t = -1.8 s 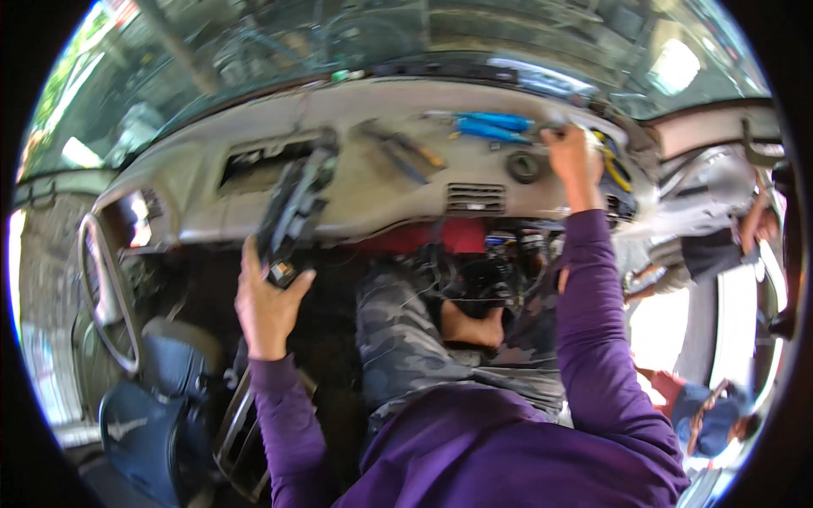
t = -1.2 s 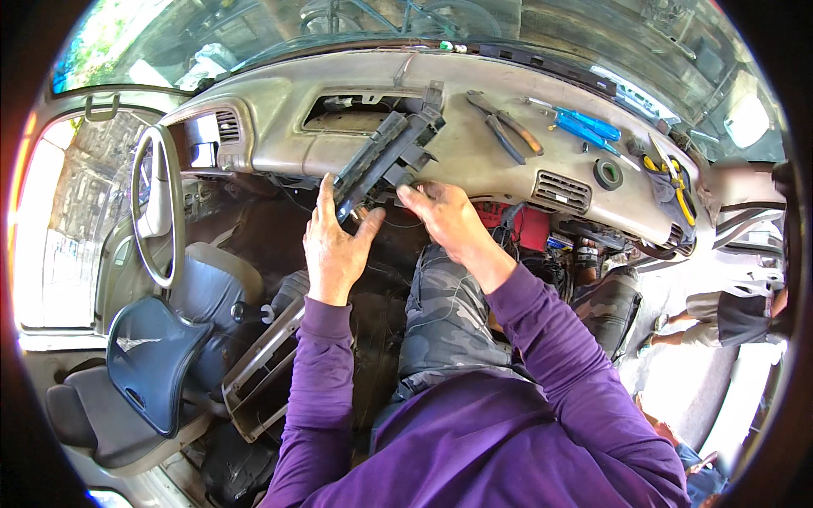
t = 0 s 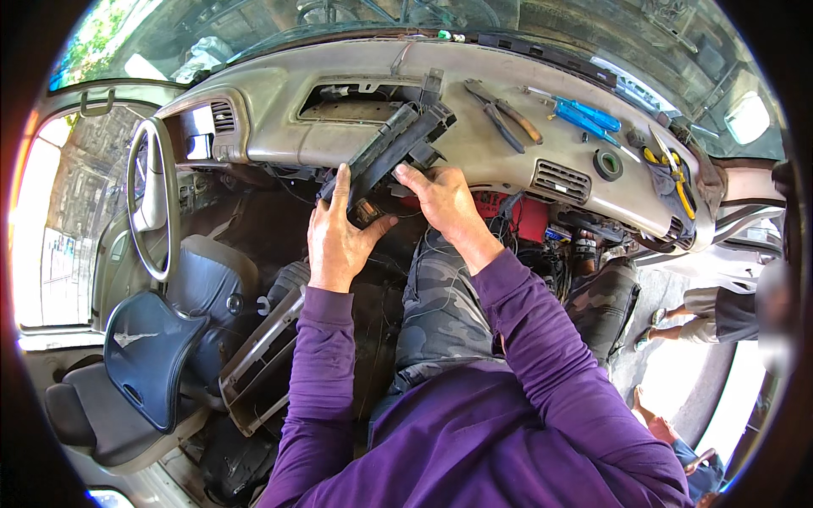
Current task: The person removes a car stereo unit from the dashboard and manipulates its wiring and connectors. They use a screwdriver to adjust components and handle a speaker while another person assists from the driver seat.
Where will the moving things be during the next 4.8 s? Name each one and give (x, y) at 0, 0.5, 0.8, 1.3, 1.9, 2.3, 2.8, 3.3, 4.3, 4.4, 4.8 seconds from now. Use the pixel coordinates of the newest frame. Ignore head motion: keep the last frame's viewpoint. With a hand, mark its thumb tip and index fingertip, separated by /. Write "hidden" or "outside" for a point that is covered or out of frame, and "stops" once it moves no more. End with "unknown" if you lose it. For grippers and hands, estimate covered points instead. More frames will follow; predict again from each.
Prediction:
small black cube relay: (417, 171) (415, 167) (397, 170) (393, 169) (390, 168) (389, 168) (391, 167) (398, 172) stops
right hand: (399, 167)/(404, 188) (399, 163)/(408, 191) (412, 191)/(433, 165) (413, 214)/(419, 152) (405, 236)/(400, 173) (407, 234)/(399, 171) (406, 235)/(400, 172) (413, 198)/(425, 190) (413, 161)/(422, 190) stops

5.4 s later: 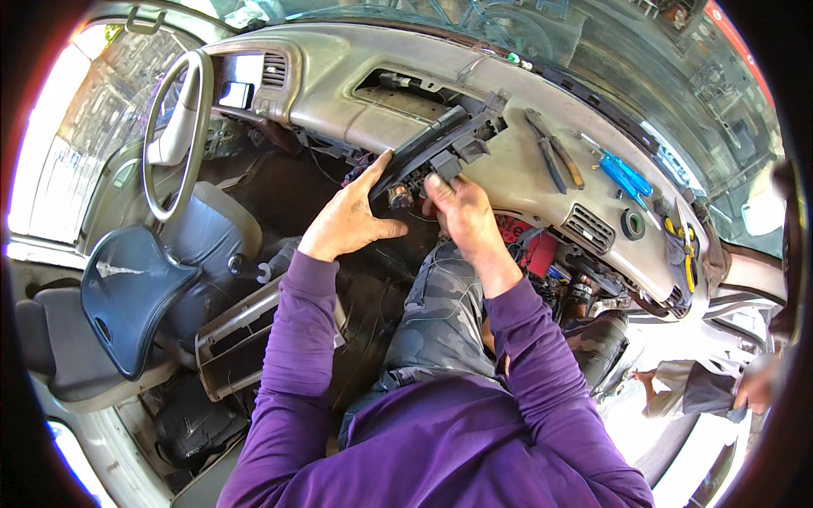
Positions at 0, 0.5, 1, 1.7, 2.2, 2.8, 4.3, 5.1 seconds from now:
small black cube relay: (446, 166) hidden hidden hidden hidden (451, 167) (543, 208) (534, 151)
left hand: (403, 229)/(387, 150) (372, 226)/(377, 154) (377, 231)/(402, 169) (356, 223)/(378, 171) (379, 223)/(381, 168) (384, 228)/(393, 175) (412, 173)/(375, 149) (407, 162)/(374, 154)
right hand: (435, 171)/(433, 198) (456, 125)/(444, 159) (452, 131)/(437, 154) (432, 121)/(416, 141) (436, 125)/(421, 151) (437, 166)/(446, 198) (520, 208)/(533, 220) (451, 191)/(451, 191)

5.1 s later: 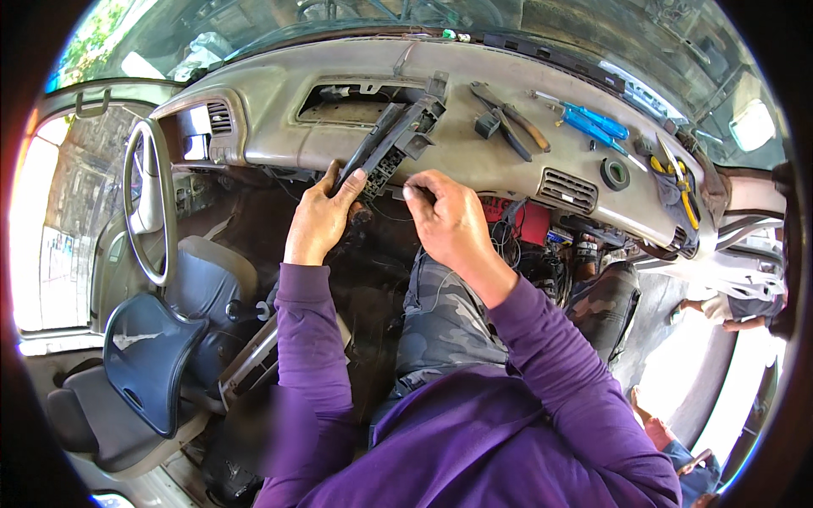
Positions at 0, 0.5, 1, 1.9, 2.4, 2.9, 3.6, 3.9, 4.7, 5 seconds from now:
small black cube relay: (486, 124) (486, 124) (486, 124) (486, 124) (486, 124) (489, 125) (409, 176) (409, 181) (406, 178) (399, 174)
left hand: (362, 172)/(334, 170) (364, 173)/(332, 171) (362, 174)/(331, 169) (365, 181)/(333, 171) (366, 178)/(332, 170) (370, 175)/(337, 169) (371, 182)/(334, 169) stops
right hand: (410, 190)/(412, 190) (405, 188)/(413, 178) (395, 185)/(402, 180) (388, 187)/(398, 189) (401, 189)/(404, 177) (481, 137)/(505, 121) (403, 177)/(411, 180) (404, 182)/(414, 182) (404, 178)/(413, 185) (395, 174)/(414, 194)

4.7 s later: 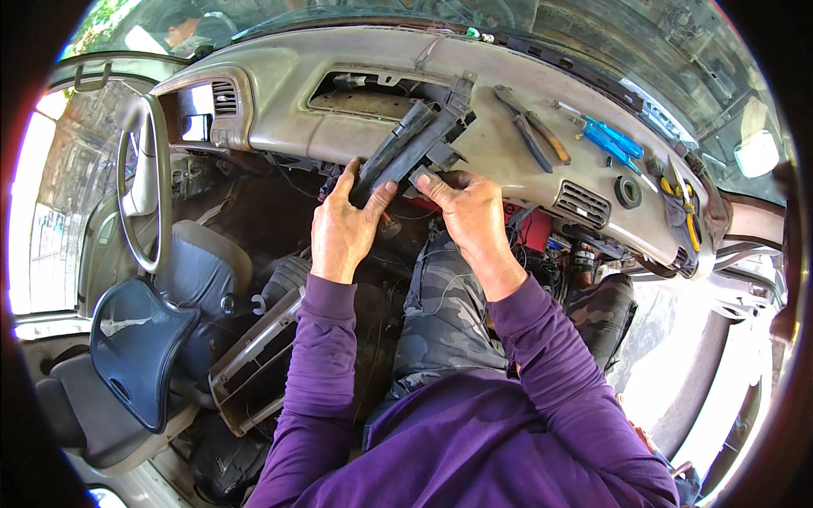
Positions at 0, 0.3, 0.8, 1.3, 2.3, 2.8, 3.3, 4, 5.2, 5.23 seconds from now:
long black fuse and relay box: (414, 144) (408, 141) (418, 142) (419, 130) (407, 127) (426, 138) (416, 145) (429, 164) (436, 164) (437, 165)
small black cube relay: (422, 178) (414, 173) (433, 157) hidden hidden hidden hidden (452, 167) (457, 165) (458, 165)
left hand: (393, 185)/(353, 167) (388, 182)/(349, 162) (412, 188)/(391, 127) (416, 191)/(403, 140) (420, 171)/(401, 135) (434, 184)/(407, 145) (442, 182)/(412, 145) (181, 175)/(155, 171) (177, 186)/(148, 185) (177, 186)/(148, 184)
right hand: (419, 177)/(426, 185) (410, 172)/(426, 193) (436, 166)/(443, 191) (421, 145)/(456, 171) (413, 125)/(444, 144) (433, 151)/(464, 152) (444, 130)/(474, 150) (465, 137)/(493, 166) (473, 133)/(500, 161) (473, 133)/(500, 161)

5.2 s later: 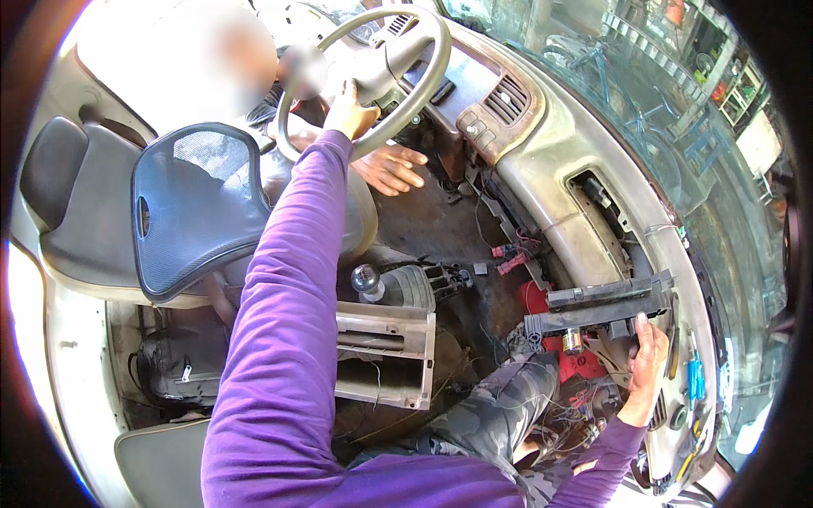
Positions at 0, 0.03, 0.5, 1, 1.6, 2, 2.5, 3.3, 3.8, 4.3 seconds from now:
long black fuse and relay box: (600, 310) (601, 311) (601, 314) (593, 308) (596, 301) (607, 293) stops
small black cube relay: (619, 328) (619, 329) (621, 334) (610, 328) (603, 323) hidden hidden (598, 301) stops
left hand: (376, 110)/(346, 79) (376, 110)/(347, 79) (381, 110)/(352, 80) (482, 157)/(484, 154) (530, 238)/(516, 219) (589, 340)/(608, 298) (552, 341)/(580, 284) (544, 325)/(571, 277) stops
right hand: (641, 313)/(637, 344) (641, 314)/(637, 344) (642, 323)/(639, 351) (632, 311)/(629, 341) (625, 309)/(619, 340) (629, 303)/(622, 330) (630, 292)/(624, 323) (639, 420)/(639, 415) (667, 424)/(669, 421) (672, 421)/(678, 418)

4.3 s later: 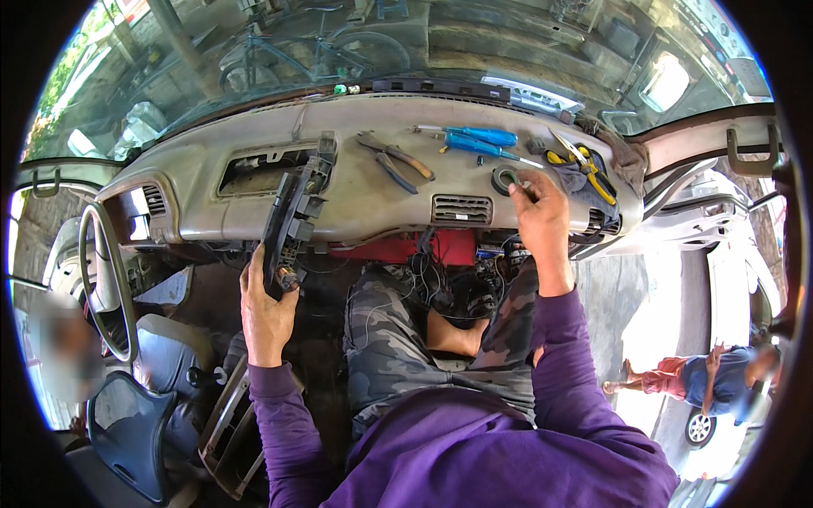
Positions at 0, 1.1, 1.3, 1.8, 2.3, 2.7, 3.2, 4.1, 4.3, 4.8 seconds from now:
small gray cube relay: (535, 146) (535, 146) (535, 146) (535, 146) (535, 146) (535, 146) (535, 146) (536, 144) (539, 136) (503, 180)
left hand: (290, 285)/(260, 245) (293, 290)/(262, 253) (293, 290)/(261, 249) (286, 290)/(259, 247) (288, 290)/(260, 247) (293, 287)/(263, 248) (301, 286)/(266, 245) (303, 298)/(262, 246) stops
right hand: (511, 188)/(517, 177) (477, 227)/(476, 217) (475, 226)/(475, 217) (475, 223)/(474, 215) (475, 223)/(473, 214) (477, 223)/(475, 214) (486, 221)/(483, 211) (531, 144)/(550, 140) (526, 142)/(539, 134) (503, 196)/(496, 169)

